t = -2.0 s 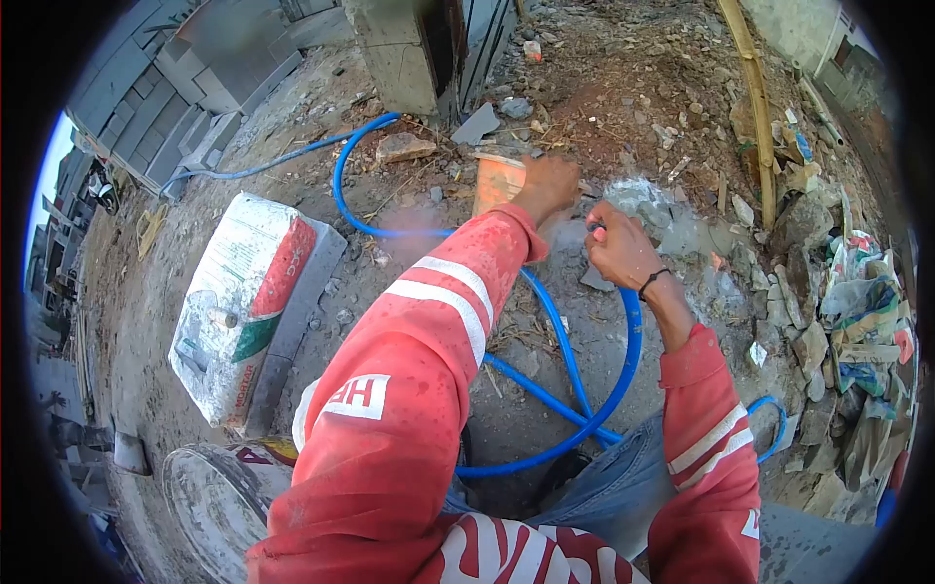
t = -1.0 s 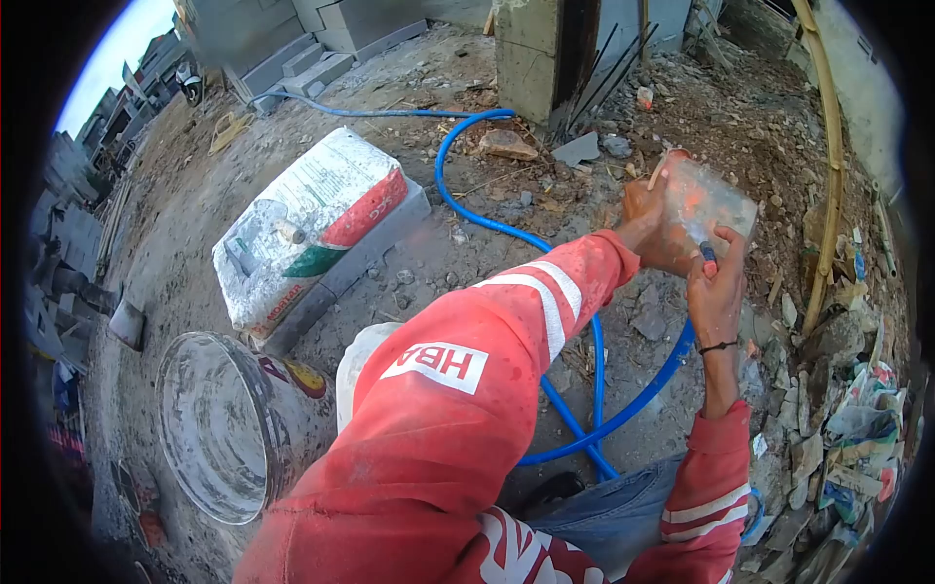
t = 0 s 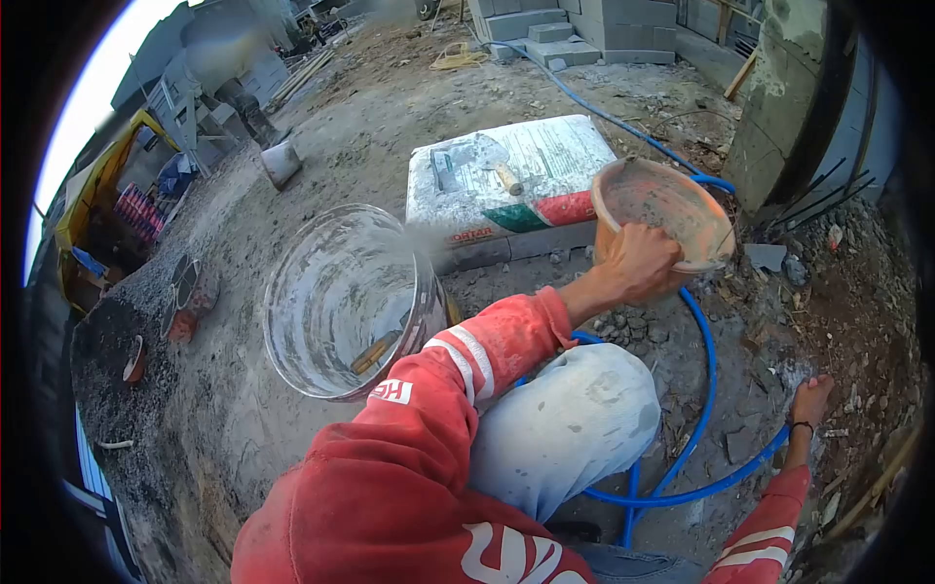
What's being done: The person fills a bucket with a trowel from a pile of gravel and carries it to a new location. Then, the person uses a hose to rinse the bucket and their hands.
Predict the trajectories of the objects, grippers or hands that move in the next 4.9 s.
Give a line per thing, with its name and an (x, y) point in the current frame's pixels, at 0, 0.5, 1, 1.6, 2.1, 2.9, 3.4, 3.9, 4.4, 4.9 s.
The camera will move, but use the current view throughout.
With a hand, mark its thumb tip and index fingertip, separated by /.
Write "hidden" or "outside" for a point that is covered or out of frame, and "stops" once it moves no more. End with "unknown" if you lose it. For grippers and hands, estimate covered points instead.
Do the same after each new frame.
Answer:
orange plastic bucket with wire handle: (662, 219) (627, 258) stops
blue hose with nozzle: (701, 492) (697, 516) (693, 508) (642, 489) stops
large white paint bucket: (355, 302) (355, 302) (355, 302) (348, 250) (309, 215) (319, 219) stops
scraper with wooden handle: (377, 352) (377, 352) (377, 352) (377, 352) (326, 241) hidden hidden hidden hidden hidden
cement-coated orange bucket with yellow handle: (180, 321) (180, 321) (180, 321) (180, 321) (180, 321) (180, 321) (180, 321) (172, 305) (168, 299) (165, 287)
gray cement-coated bucket: (196, 289) (196, 289) (196, 289) (196, 289) (196, 289) (196, 289) (196, 289) (161, 263) (166, 305) (161, 295)
trowel with pale handle: hidden hidden hidden hidden (198, 280) (198, 280) (198, 280) (155, 270) (165, 306) (163, 293)
left hand: (669, 277)/(663, 262) (637, 302)/(638, 263) (294, 354)/(258, 371) (305, 306)/(307, 308) (267, 249)/(262, 245) (157, 335)/(159, 343) (160, 333)/(155, 338) (162, 315)/(165, 320) (155, 333)/(168, 333) (153, 312)/(154, 318)
right hand: (810, 381)/(821, 374) (839, 414)/(835, 419) (835, 403)/(834, 414) outside outside (209, 236)/(226, 231) (189, 271)/(202, 264) (152, 244)/(158, 245) (161, 288)/(173, 288) (191, 266)/(195, 268)

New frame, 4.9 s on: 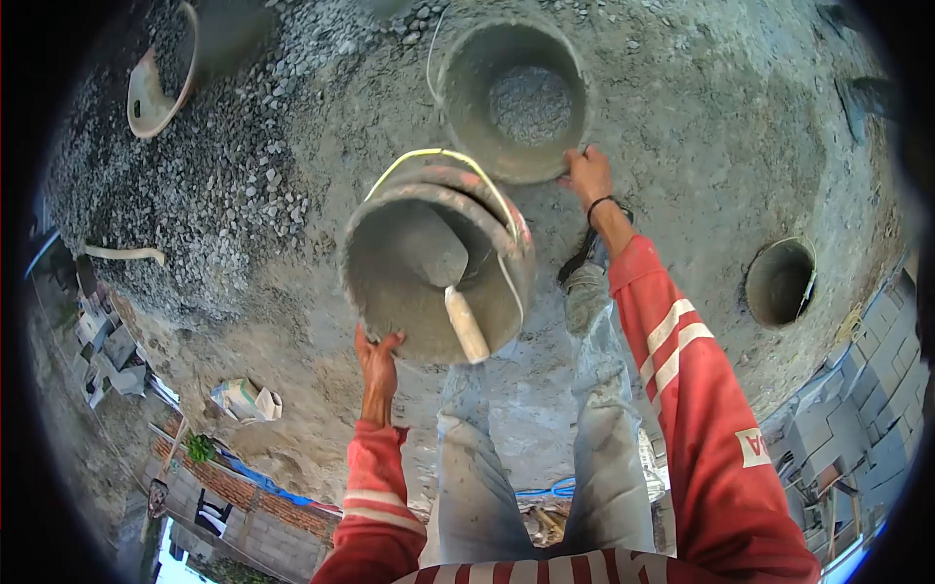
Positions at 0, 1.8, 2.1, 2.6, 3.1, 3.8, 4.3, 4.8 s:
cement-coated orange bucket with yellow handle: (450, 219) (619, 223) (532, 350) (537, 474) (574, 522) (584, 545) (597, 553) (575, 532)
gray cement-coated bucket: (435, 274) (638, 201) (613, 344) (585, 508) (602, 537) (595, 550) (602, 558) (584, 532)
trowel with pale handle: (449, 285) (668, 225) (629, 362) (585, 485) (599, 522) (590, 543) (599, 553) (579, 540)
gray-white cement-coated bucket: (514, 101) (532, 258) (450, 364) (495, 473) (548, 528) (573, 550) (561, 534) (554, 522)
white-stained bucket with yellow handle and green grip: (780, 283) (565, 482) (476, 525) (344, 481) (419, 512) (499, 553) (526, 531) (539, 513)
left hand: (397, 332)/(381, 309) (592, 220)/(565, 196) (465, 382)/(487, 364) (579, 520)/(572, 485) (590, 549)/(585, 533) (598, 557)/(600, 551) (604, 563)/(606, 558) (586, 537)/(587, 533)
right hand: (561, 144)/(563, 153) (566, 512)/(562, 517) (449, 549)/(438, 544) (355, 509)/(344, 494) (415, 532)/(412, 524) (490, 567)/(488, 565) (518, 544)/(514, 540) (531, 526)/(526, 525)

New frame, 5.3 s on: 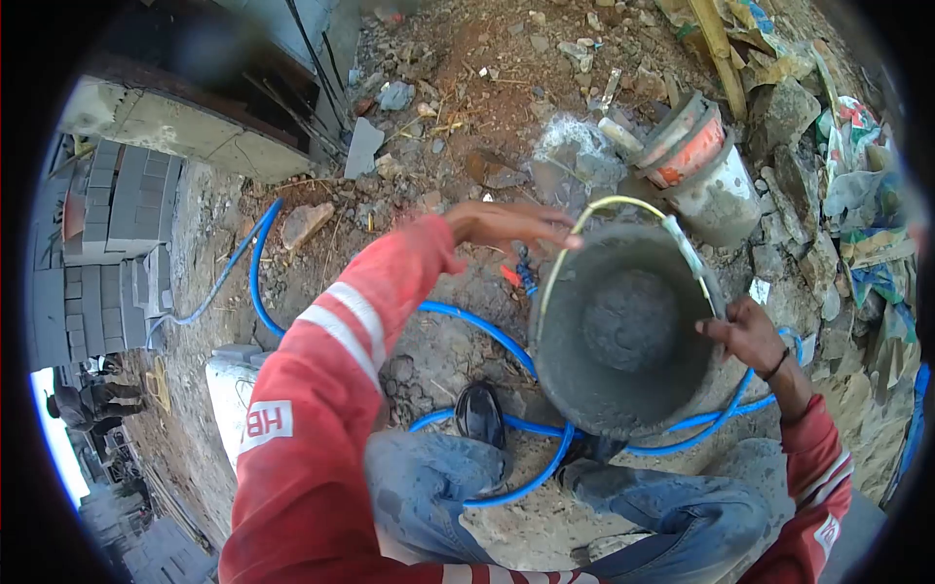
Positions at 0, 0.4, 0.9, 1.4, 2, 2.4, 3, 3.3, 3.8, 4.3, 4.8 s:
blue hose with nozzle: (564, 434) (564, 434) (542, 379) (520, 385) (508, 385) (511, 391) (521, 394) (518, 400) (526, 401) (500, 399) (504, 400)
white-stained bucket with yellow handle and green grip: (625, 327) (424, 201) (424, 184) (422, 194) (419, 200) (418, 202) (425, 204) (423, 203) (403, 218) (395, 211) (401, 210)
left hand: (579, 240)/(570, 222) (364, 180)/(367, 158) (371, 145)/(362, 152) (370, 160)/(361, 160) (362, 150)/(362, 174) (365, 155)/(366, 172) (377, 156)/(373, 174) (365, 154)/(364, 168) (352, 176)/(345, 173) (307, 177)/(333, 178) (341, 169)/(338, 170)
right hand: (699, 320)/(719, 336) (523, 251)/(542, 218) (488, 251)/(490, 228) (471, 264)/(466, 236) (468, 271)/(457, 243) (479, 273)/(466, 240) (468, 282)/(460, 252) (458, 298)/(444, 271) (423, 314)/(417, 288) (396, 328)/(383, 302) (423, 299)/(412, 270)

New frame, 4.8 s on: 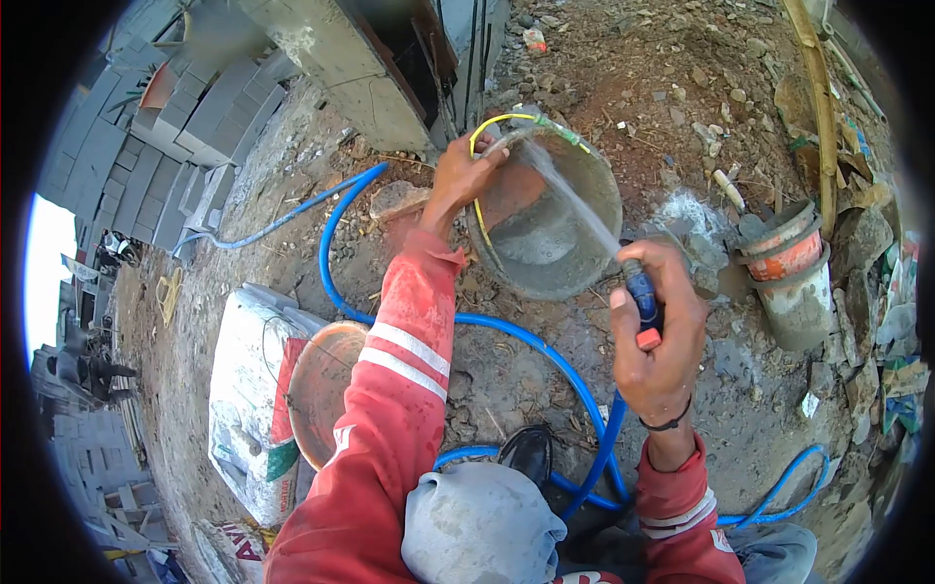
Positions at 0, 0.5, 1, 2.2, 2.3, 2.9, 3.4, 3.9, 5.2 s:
blue hose with nozzle: (606, 445) (609, 438) (657, 461) (640, 484) (635, 485) (645, 488) (644, 482) (657, 476) (665, 487)
white-stained bucket with yellow handle and green grip: (545, 213) (553, 222) (587, 209) (569, 165) (560, 152) (566, 181) (568, 220) (571, 193) (580, 223)
left hand: (502, 144)/(493, 146) (520, 144)/(505, 173) (547, 230)/(534, 232) (511, 203)/(509, 195) (515, 210)/(511, 204) (500, 210)/(491, 209) (523, 164)/(500, 173) (534, 140)/(506, 150) (535, 169)/(523, 166)
right hand: (622, 290)/(631, 252) (641, 280)/(646, 246) (744, 289)/(740, 270) (663, 399)/(669, 359) (667, 391)/(674, 355) (683, 369)/(686, 339) (688, 376)/(693, 339) (719, 362)/(721, 320) (761, 351)/(764, 316)

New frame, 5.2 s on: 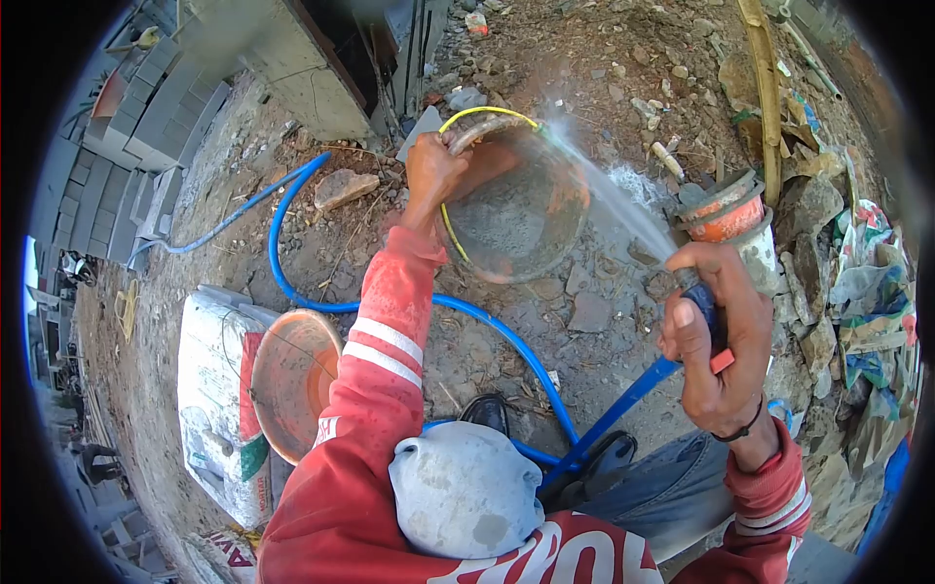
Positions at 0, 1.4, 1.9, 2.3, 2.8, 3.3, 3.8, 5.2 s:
blue hose with nozzle: (599, 429) (593, 447) (599, 438) (611, 437) (623, 427) (616, 432) (617, 435) (627, 414)
white-stained bucket with yellow handle and green grip: (513, 197) (452, 39) (488, 62) (503, 74) (502, 82) (493, 64) (507, 70) (505, 141)
left hand: (468, 149)/(457, 146) (375, 32)/(370, 19) (396, 52)/(386, 37) (414, 61)/(410, 44) (427, 66)/(428, 47) (419, 62)/(417, 41) (437, 69)/(435, 48) (434, 133)/(432, 120)
right hand: (677, 298)/(679, 266) (628, 399)/(621, 339) (643, 379)/(639, 322) (675, 318)/(676, 271) (711, 295)/(713, 251) (682, 288)/(686, 249) (641, 335)/(637, 289) (714, 268)/(709, 235)

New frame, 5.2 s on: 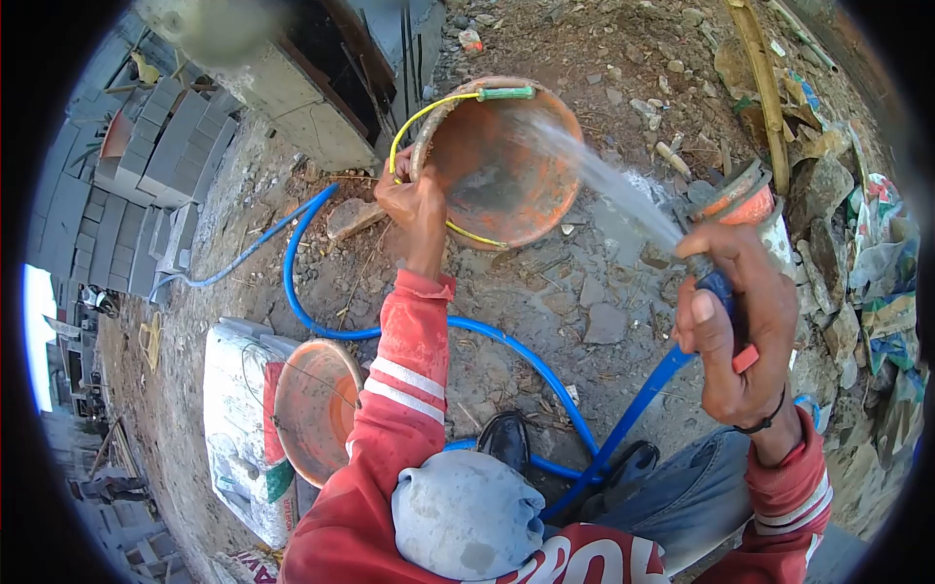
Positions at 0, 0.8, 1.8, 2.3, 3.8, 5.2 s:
blue hose with nozzle: (614, 438) (637, 447) (591, 452) (591, 454) (581, 472) (583, 462)
white-stained bucket with yellow handle and green grip: (497, 162) (506, 162) (529, 192) (526, 192) (523, 228) (485, 87)
left hand: (426, 162)/(423, 149) (436, 160)/(434, 142) (490, 169)/(484, 166) (496, 176)/(480, 175) (463, 224)/(463, 207) (401, 111)/(398, 76)
right hand: (701, 280)/(696, 244) (688, 277)/(686, 253) (607, 353)/(596, 318) (609, 340)/(602, 305) (577, 393)/(564, 353) (640, 304)/(635, 263)

